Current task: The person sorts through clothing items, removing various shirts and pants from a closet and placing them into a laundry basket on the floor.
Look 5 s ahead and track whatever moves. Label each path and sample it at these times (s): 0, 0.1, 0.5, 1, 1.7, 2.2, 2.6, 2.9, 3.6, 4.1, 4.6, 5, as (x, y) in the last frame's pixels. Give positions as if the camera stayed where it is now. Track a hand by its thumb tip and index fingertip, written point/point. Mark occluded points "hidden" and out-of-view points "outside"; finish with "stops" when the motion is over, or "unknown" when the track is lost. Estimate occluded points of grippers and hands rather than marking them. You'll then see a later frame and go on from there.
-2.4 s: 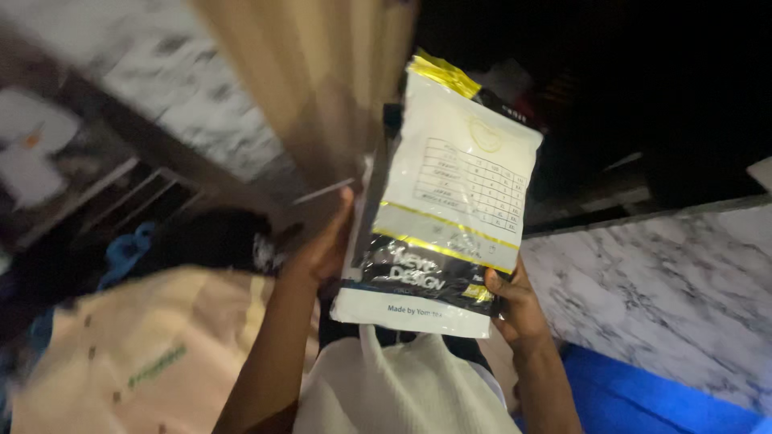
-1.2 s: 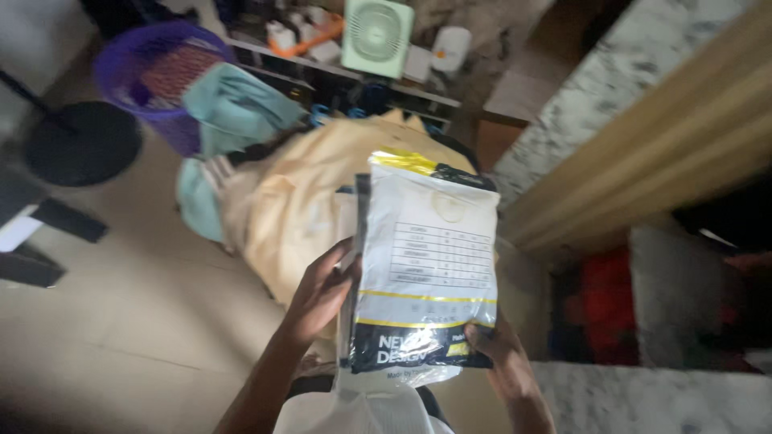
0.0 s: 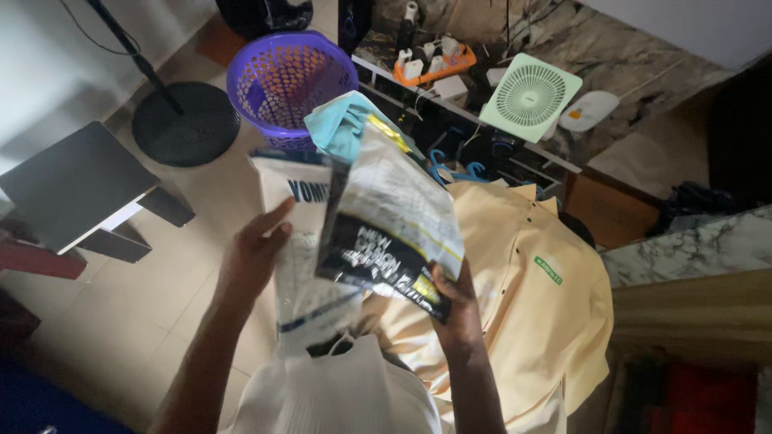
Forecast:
white, black and yellow NEW DESIGN packet: (396, 219) (410, 222) (403, 247) (305, 197) (254, 156) (283, 175) (269, 142) (235, 116) (235, 116) (235, 116) hidden hidden
white YOMITEX packet: (299, 247) (293, 225) (264, 183) (234, 160) (121, 133) (121, 133) (121, 133) (121, 133) (121, 133) hidden hidden hidden
dark tank top packet: (334, 205) (349, 209) (353, 225) (256, 241) (199, 172) (265, 162) (224, 132) hidden hidden hidden hidden hidden
left hand: (288, 226)/(289, 202) (280, 220)/(282, 193) (267, 183)/(280, 169) (261, 220)/(266, 211) (213, 177)/(232, 174) (226, 189)/(230, 181) (186, 158)/(192, 148) (194, 138)/(203, 132) (248, 245)/(261, 255) (298, 294)/(301, 295) (436, 421)/(443, 424) outside
right hand: (436, 273)/(440, 244) (447, 269)/(450, 244) (434, 295)/(444, 275) (318, 242)/(343, 234) (272, 194)/(296, 184) (295, 193)/(313, 181) (289, 186)/(309, 175) (278, 211)/(300, 206) (264, 321)/(295, 319) outside outside outside

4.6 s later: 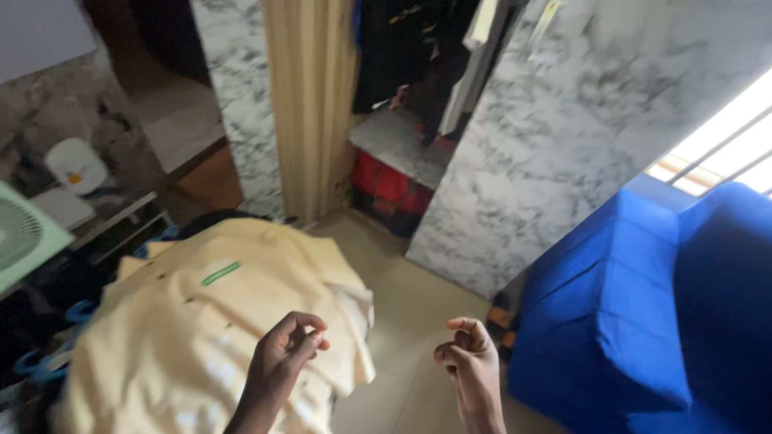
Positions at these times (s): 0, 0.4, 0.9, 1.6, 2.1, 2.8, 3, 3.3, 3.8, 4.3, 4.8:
camouflage shirt on green hanger: hidden hidden hidden hidden hidden outside outside outside outside (339, 106) (338, 182)
black T-shirt with yellow print on blue hanger: (392, 48) (392, 48) (392, 48) (392, 48) (392, 48) outside outside outside outside (393, 72) (405, 155)
left hand: (319, 335)/(325, 329) (365, 244)/(371, 239) (393, 130)/(398, 132) outside outside outside outside outside outside (342, 95)/(323, 74) (356, 152)/(324, 132)
right hand: (445, 351)/(451, 328) (468, 244)/(470, 236) (457, 125)/(452, 123) (409, 15)/(406, 20) outside outside outside outside outside (405, 68)/(407, 55) (411, 129)/(403, 113)

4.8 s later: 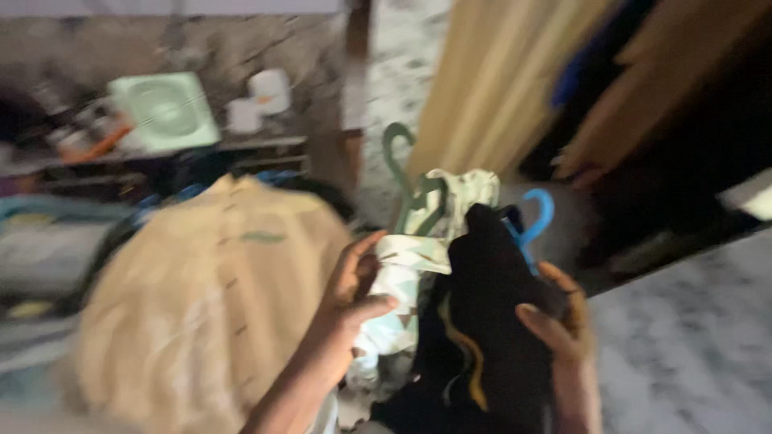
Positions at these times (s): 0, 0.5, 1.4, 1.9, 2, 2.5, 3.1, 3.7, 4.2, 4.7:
camouflage shirt on green hanger: (416, 265) (364, 296) (344, 206) stops
black T-shirt with yellow print on blue hanger: (489, 332) (443, 408) outside (264, 376) stops
left hand: (392, 304)/(384, 238) (287, 367)/(274, 296) outside/(151, 415) (224, 399)/(226, 372) (267, 381)/(271, 358) (461, 283)/(472, 270) (695, 198)/(711, 195) outside outside outside
right hand: (523, 307)/(540, 266) (495, 383)/(521, 330) (297, 332)/(318, 267) (285, 324)/(289, 285) (326, 340)/(324, 307) (551, 309)/(548, 276) outside outside outside outside

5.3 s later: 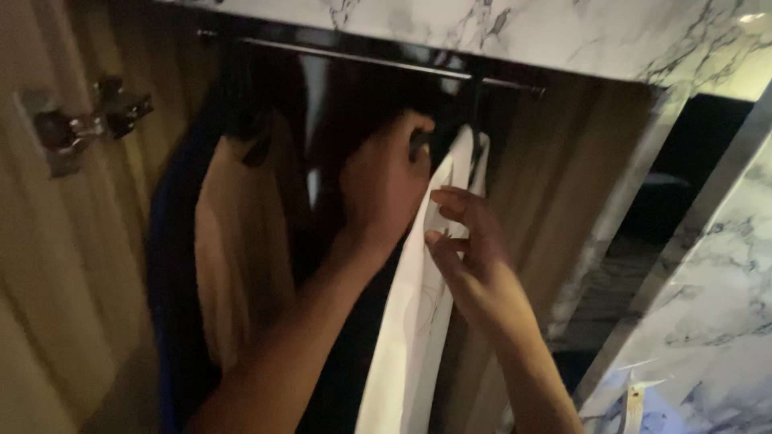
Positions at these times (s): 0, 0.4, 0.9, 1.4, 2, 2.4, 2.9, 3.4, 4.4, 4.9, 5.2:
mostly plain black shirt on green hanger: (362, 313) (352, 299) outside outside hidden hidden outside hidden hidden hidden hidden
black T-shirt with white lettering on green hanger: (371, 380) outside outside outside outside outside outside hidden hidden hidden hidden
left hand: (426, 146)/(424, 120) (401, 156)/(399, 148) outside unknown
right hand: (430, 232)/(436, 192) (442, 292)/(448, 245) outside outside unknown

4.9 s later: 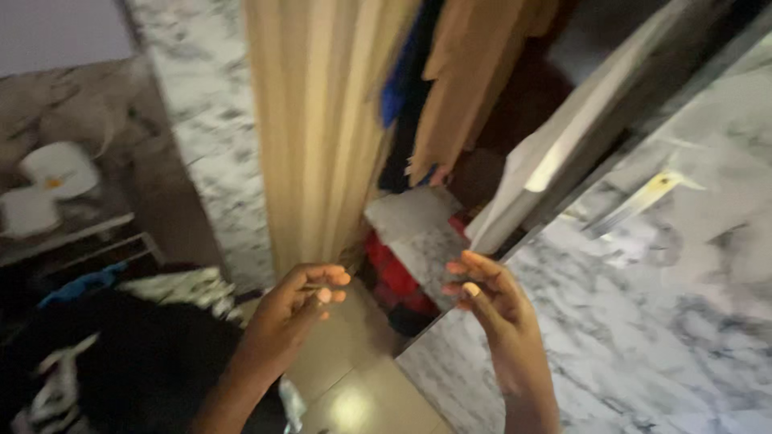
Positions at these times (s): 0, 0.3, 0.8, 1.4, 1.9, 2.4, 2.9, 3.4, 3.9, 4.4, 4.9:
blue shirt on green hanger: (396, 90) (396, 90) (396, 90) (396, 90) (396, 90) (427, 60) (386, 89) (357, 164) (329, 263) (301, 381) outside
tan and black shirts on green hangers: (470, 84) (470, 84) (470, 84) (470, 84) (470, 84) outside outside (417, 110) (400, 243) (389, 312) (398, 363)
left hand: (328, 289)/(338, 271) (354, 196)/(363, 185) outside outside outside outside outside (343, 116)/(335, 112) (320, 278)/(321, 242) outside outside
right hand: (467, 286)/(466, 257) (491, 221)/(488, 198) outside outside outside outside outside (441, 36)/(463, 29) (429, 183)/(445, 160) (425, 288)/(432, 263) (459, 345)/(473, 335)

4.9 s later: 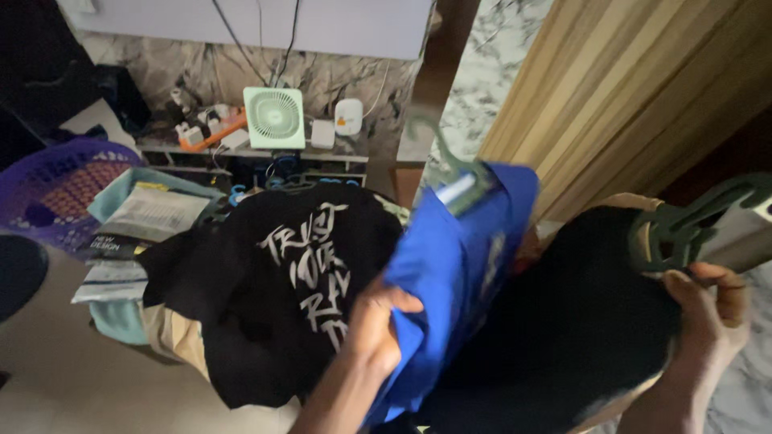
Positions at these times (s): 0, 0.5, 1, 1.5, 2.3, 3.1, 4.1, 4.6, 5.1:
blue shirt on green hanger: (452, 277) (175, 339) (22, 261) stops
tan and black shirts on green hangers: (567, 325) (469, 327) (321, 321) (328, 292) stops
white shirt on green hanger: outside outside outside outside outside outside outside (607, 280) (510, 346)
left hand: (416, 304)/(423, 259) (69, 362)/(73, 344) (98, 320)/(104, 305) (219, 289)/(228, 270) (572, 359)/(590, 358) outside outside (634, 259)/(592, 248) (526, 360)/(531, 323)
right hand: (672, 284)/(692, 279) (497, 275)/(504, 270) (238, 189)/(251, 175) (266, 291)/(282, 266) outside outside outside (614, 279)/(622, 261) (529, 382)/(553, 348)

